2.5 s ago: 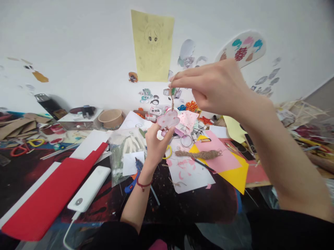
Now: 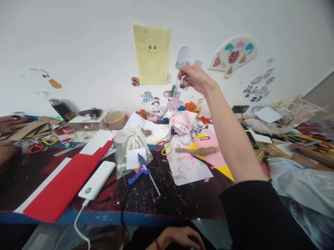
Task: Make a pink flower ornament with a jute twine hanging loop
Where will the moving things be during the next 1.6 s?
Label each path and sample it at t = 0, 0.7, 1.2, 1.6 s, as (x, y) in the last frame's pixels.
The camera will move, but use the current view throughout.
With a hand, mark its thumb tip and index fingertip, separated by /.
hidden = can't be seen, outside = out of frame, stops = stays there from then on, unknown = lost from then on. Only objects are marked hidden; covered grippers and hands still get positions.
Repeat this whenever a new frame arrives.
left hand: outside (204, 243)/(198, 242) (202, 243)/(199, 241) (198, 242)/(198, 240)
right hand: (178, 69)/(180, 76) (182, 63)/(184, 73) (184, 62)/(187, 72) (182, 66)/(186, 76)

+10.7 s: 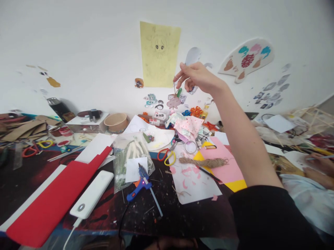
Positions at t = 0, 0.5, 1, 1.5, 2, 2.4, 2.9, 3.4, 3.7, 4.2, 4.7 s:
pink flower ornament with twine loop: (174, 101) (177, 113) (182, 121) (189, 119) (188, 118) (195, 112) (174, 118) (162, 106) (166, 100) (168, 110) (174, 109)
small pale stick: hidden hidden hidden (174, 141) (175, 143) (176, 149) (170, 140) (163, 130) (159, 124) hidden hidden
right hand: (179, 61)/(176, 83) (181, 76)/(182, 89) (184, 97)/(185, 100) (203, 88)/(200, 91) (205, 83)/(202, 88) (208, 80)/(209, 81) (176, 98)/(176, 99) (168, 89)/(165, 90) (166, 80)/(163, 80) (165, 86)/(161, 87) (196, 95)/(189, 92)

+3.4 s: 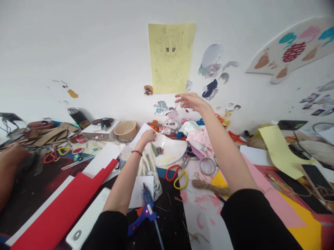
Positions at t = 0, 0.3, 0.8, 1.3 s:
pink flower ornament with twine loop: (173, 115) (177, 110) (178, 127) (186, 125)
small pale stick: (173, 143) (169, 136) hidden hidden
left hand: (160, 137)/(157, 137) (167, 135)/(165, 135) (175, 105)/(177, 108) (187, 96)/(188, 101)
right hand: (179, 96)/(176, 97) (177, 87)/(173, 87) (174, 97)/(169, 97) (219, 109)/(208, 103)

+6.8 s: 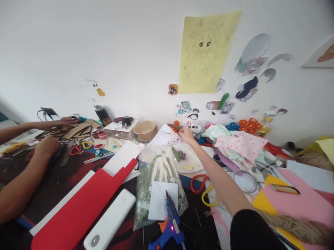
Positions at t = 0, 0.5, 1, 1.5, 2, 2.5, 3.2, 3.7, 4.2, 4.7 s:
white fan-shaped card with decorated side: (189, 158) (189, 158) (189, 158) (189, 158) (189, 158) (189, 158) (189, 158) (189, 158) (194, 153) (197, 141)
right hand: (177, 132)/(179, 130) (240, 202)/(232, 197) outside outside outside outside outside outside outside outside

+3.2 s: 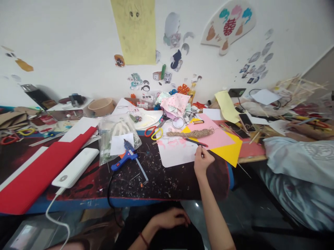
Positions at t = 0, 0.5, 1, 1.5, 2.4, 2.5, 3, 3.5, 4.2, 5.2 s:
white fan-shaped card with decorated side: (146, 118) (146, 118) (148, 116) (148, 106) (147, 94) (147, 89) (148, 83) (147, 102) (142, 96) (150, 99)
left hand: (190, 223)/(192, 227) (154, 131)/(150, 132) (146, 126)/(144, 123) (142, 119)/(141, 115) (131, 87)/(132, 88) (128, 81)/(129, 83) (130, 94)/(138, 91) (138, 123)/(141, 119) (141, 109)/(144, 102) (153, 123)/(159, 115)
right hand: (200, 147)/(196, 157) (201, 147)/(197, 156) (202, 146)/(198, 155) (202, 145)/(198, 156) (200, 145)/(197, 154) (200, 145)/(197, 154) (191, 139)/(190, 145) (170, 112)/(166, 115) (164, 106)/(165, 108) (175, 113)/(174, 119)

